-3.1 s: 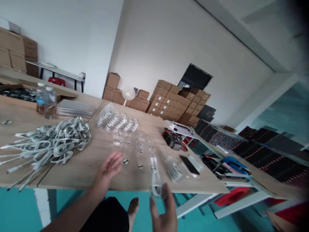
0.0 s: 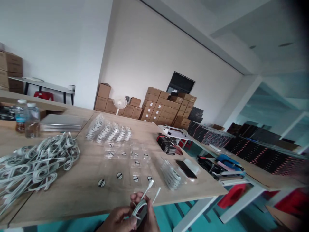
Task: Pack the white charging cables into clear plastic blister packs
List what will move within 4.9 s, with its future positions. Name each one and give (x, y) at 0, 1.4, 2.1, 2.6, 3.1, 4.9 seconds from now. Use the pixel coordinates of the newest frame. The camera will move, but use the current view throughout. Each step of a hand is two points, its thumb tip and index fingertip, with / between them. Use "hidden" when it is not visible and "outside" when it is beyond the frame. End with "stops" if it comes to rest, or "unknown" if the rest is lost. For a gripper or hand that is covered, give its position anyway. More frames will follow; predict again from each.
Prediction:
coiled white charging cable: (141, 206) (136, 209) (132, 212) (129, 207) (125, 203) (117, 229)
clear plastic blister pack: (102, 180) (102, 180) (102, 180) (102, 180) (109, 206) (109, 227)
left hand: (137, 217)/(136, 224) (133, 203)/(126, 221) (127, 216)/outside (100, 176)/(94, 182) (105, 203)/(98, 212) (116, 204)/(114, 200)
right hand: (149, 199)/(139, 195) (137, 206)/(139, 201) (137, 202)/(136, 195) unknown

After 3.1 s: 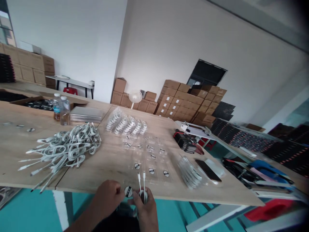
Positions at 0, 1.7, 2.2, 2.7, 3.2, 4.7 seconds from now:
coiled white charging cable: (143, 192) (136, 212) (133, 212) (131, 209) (133, 210) (139, 213)
clear plastic blister pack: (128, 191) (129, 209) (129, 207) (128, 202) (132, 199) (138, 200)
left hand: (124, 188)/(119, 194) (135, 191)/(133, 187) (132, 181)/(129, 187) (132, 176)/(128, 182) (135, 178)/(134, 179) (143, 184)/(141, 182)
right hand: (136, 188)/(137, 191) (134, 197)/(134, 208) (129, 194)/(131, 206) (134, 193)/(133, 194) (138, 192)/(138, 199) (145, 194)/(145, 200)

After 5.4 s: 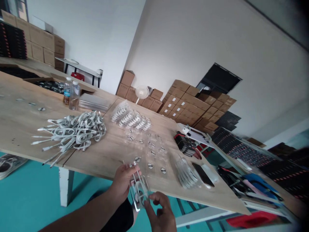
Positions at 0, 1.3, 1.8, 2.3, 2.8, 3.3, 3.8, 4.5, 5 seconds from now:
coiled white charging cable: (140, 191) (138, 200) (137, 201) (138, 201) (137, 202) (137, 183) (137, 186) (139, 191) (138, 193)
clear plastic blister pack: (138, 187) (138, 192) (137, 195) (139, 191) (139, 191) (137, 180) (137, 182) (139, 187) (138, 190)
left hand: (140, 165)/(137, 167) (145, 176)/(143, 176) (148, 178)/(146, 180) (147, 176)/(145, 179) (150, 179)/(147, 180) (142, 176)/(136, 155) (142, 180)/(141, 164) (143, 170)/(144, 167) (145, 169)/(144, 169)
right hand: (147, 197)/(150, 199) (145, 191)/(146, 186) (144, 191)/(147, 176) (141, 190)/(143, 177) (134, 188)/(138, 176) (139, 189)/(140, 179) (138, 190)/(139, 178) (140, 200)/(143, 184) (140, 200)/(142, 186)

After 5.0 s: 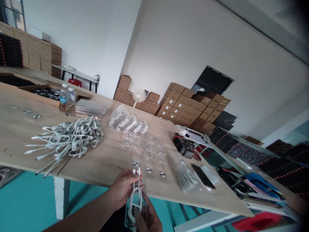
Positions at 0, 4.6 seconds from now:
left hand: (142, 174)/(141, 173) (81, 140)/(79, 141)

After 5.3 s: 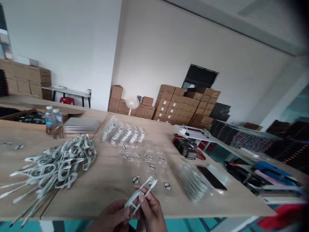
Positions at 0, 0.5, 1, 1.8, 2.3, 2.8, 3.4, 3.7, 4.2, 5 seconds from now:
coiled white charging cable: (139, 196) (149, 203) (147, 204) (142, 201) (142, 214) (143, 210) (155, 207) (147, 203) (145, 203) (131, 213)
clear plastic blister pack: (136, 179) (136, 179) (136, 179) (136, 179) (136, 179) (136, 179) (133, 185) (131, 200) (128, 207) (126, 214)
left hand: (129, 209)/(129, 219) (134, 216)/(138, 207) (134, 205)/(133, 227) (135, 202)/(130, 216) (136, 207)/(132, 227) (135, 210)/(141, 223) (136, 199)/(136, 203) (132, 220)/(136, 223) (128, 186)/(124, 183) (126, 191)/(128, 195)
right hand: (140, 193)/(135, 187) (148, 196)/(149, 195) (158, 196)/(151, 201) (147, 205)/(141, 206) (147, 204)/(146, 206) unknown

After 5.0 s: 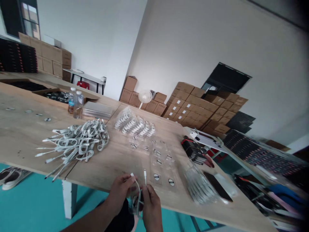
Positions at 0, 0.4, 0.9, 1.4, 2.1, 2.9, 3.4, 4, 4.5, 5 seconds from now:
coiled white charging cable: (140, 196) (140, 200) (137, 196) (136, 193) (139, 186) (141, 192) (141, 191) (141, 195) (138, 197) (137, 192)
clear plastic blister pack: (135, 195) (134, 191) (132, 194) (132, 192) (134, 187) (139, 184) (138, 184) (140, 185) (137, 188) (135, 189)
left hand: (137, 177)/(138, 181) (138, 184)/(132, 167) (138, 177)/(135, 179) (136, 173)/(133, 175) (137, 167)/(135, 172) (144, 173)/(142, 169) (145, 171)/(143, 168) (145, 176)/(143, 172) (145, 171)/(140, 173) unknown
right hand: (142, 184)/(138, 192) (140, 186)/(139, 193) (136, 185)/(134, 193) (137, 186)/(134, 189) (138, 181)/(139, 181) (147, 178)/(146, 182) (147, 180)/(145, 178) (144, 181)/(144, 183) (141, 181)/(140, 183) (142, 200)/(142, 187)

